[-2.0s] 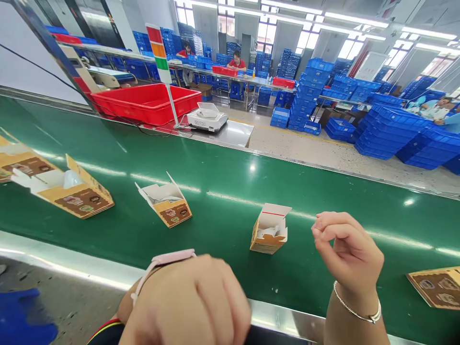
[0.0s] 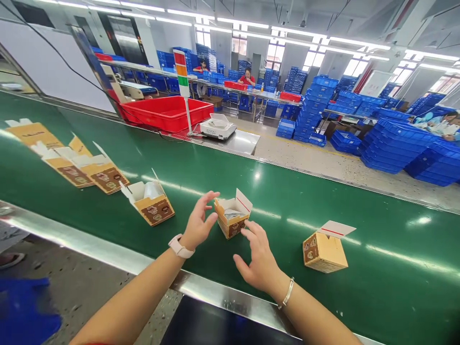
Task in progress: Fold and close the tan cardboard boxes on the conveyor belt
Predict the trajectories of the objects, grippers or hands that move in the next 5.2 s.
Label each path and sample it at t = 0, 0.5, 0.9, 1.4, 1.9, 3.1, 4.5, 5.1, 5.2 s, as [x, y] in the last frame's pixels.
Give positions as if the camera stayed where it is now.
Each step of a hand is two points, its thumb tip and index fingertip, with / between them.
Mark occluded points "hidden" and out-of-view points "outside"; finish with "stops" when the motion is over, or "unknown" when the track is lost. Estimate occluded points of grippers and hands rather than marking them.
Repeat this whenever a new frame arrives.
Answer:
tan cardboard box: [232, 217] [250, 221] [260, 232] [396, 276] stops
tan cardboard box: [152, 203] [152, 203] [152, 203] [152, 203] [199, 217] [235, 232] [301, 254] stops
left hand: [217, 211]/[215, 195] [242, 212]/[234, 189] [263, 229]/[265, 216] [269, 221]/[264, 209] [176, 201]/[185, 195] [238, 221]/[236, 210] [219, 210]/[218, 212] [226, 264]/[231, 261] [221, 268]/[228, 264]
right hand: [240, 254]/[239, 234] [249, 223]/[246, 232] [267, 225]/[277, 223] [292, 239]/[305, 235] [194, 259]/[199, 226] [238, 221]/[244, 215] [314, 252]/[314, 256] [324, 292]/[321, 299] [307, 287]/[301, 291]

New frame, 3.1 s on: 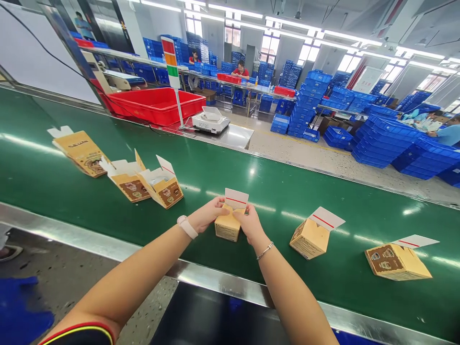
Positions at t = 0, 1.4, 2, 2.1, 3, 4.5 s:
tan cardboard box: [229, 221] [412, 268] stops
tan cardboard box: [164, 189] [164, 189] [164, 189] [164, 189] [164, 189] [283, 235]
left hand: [232, 212]/[230, 201] [213, 202]/[212, 204] [221, 251]/[226, 249] [216, 255]/[223, 252] [213, 216]/[212, 214] [276, 229]/[268, 220]
right hand: [232, 213]/[238, 207] [303, 238]/[303, 242] [310, 270]/[308, 277] [295, 267]/[290, 271] [276, 248]/[270, 248] [283, 230]/[289, 226]

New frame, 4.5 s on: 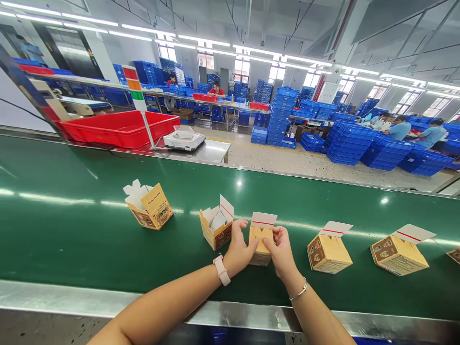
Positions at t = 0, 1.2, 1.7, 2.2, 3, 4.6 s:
tan cardboard box: [261, 241] [295, 246] stops
tan cardboard box: [216, 227] [254, 233] [269, 234] [283, 234] stops
tan cardboard box: [149, 207] [149, 207] [149, 207] [217, 216] [245, 222] [277, 232]
left hand: [256, 237]/[248, 228] [253, 223]/[250, 220] [264, 224]/[260, 214] [203, 196]/[211, 197] [239, 218]/[245, 217] [279, 224]/[277, 217]
right hand: [263, 236]/[269, 232] [258, 226]/[266, 224] [275, 228]/[287, 226] [202, 245]/[211, 216] [238, 229]/[241, 215] [280, 223]/[289, 222]

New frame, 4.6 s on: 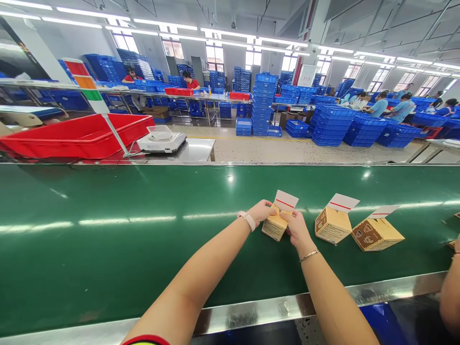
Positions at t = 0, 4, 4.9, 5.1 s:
left hand: [277, 214]/[274, 208] [228, 238]/[225, 243] [231, 257]/[230, 261] [229, 261]/[226, 258]
right hand: [278, 213]/[286, 211] [238, 248]/[232, 256] [234, 254]/[241, 265] [234, 252]/[241, 264]

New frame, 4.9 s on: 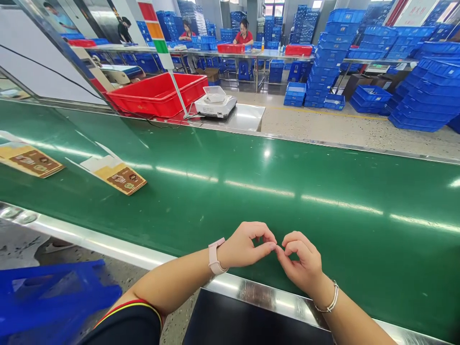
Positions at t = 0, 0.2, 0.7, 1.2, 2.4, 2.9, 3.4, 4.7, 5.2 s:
left hand: [275, 245]/[273, 249] [273, 248]/[271, 245] [272, 246]/[267, 246] [268, 249]/[266, 248] [255, 326]/[245, 325] outside outside unknown
right hand: [279, 244]/[287, 258] [280, 242]/[286, 257] [279, 243]/[283, 259] [277, 250]/[275, 264] unknown

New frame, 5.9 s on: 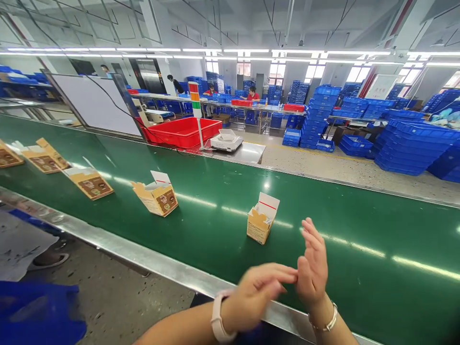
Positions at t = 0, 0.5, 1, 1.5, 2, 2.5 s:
tan cardboard box: [260, 221] [273, 226] [281, 234] [301, 229] stops
left hand: [273, 269]/[290, 277] [269, 226]/[273, 224] [283, 225]/[279, 215] [294, 217]/[296, 219] unknown
right hand: [300, 256]/[301, 234] [273, 235]/[272, 225] [288, 226]/[295, 221] [334, 226]/[347, 227] unknown

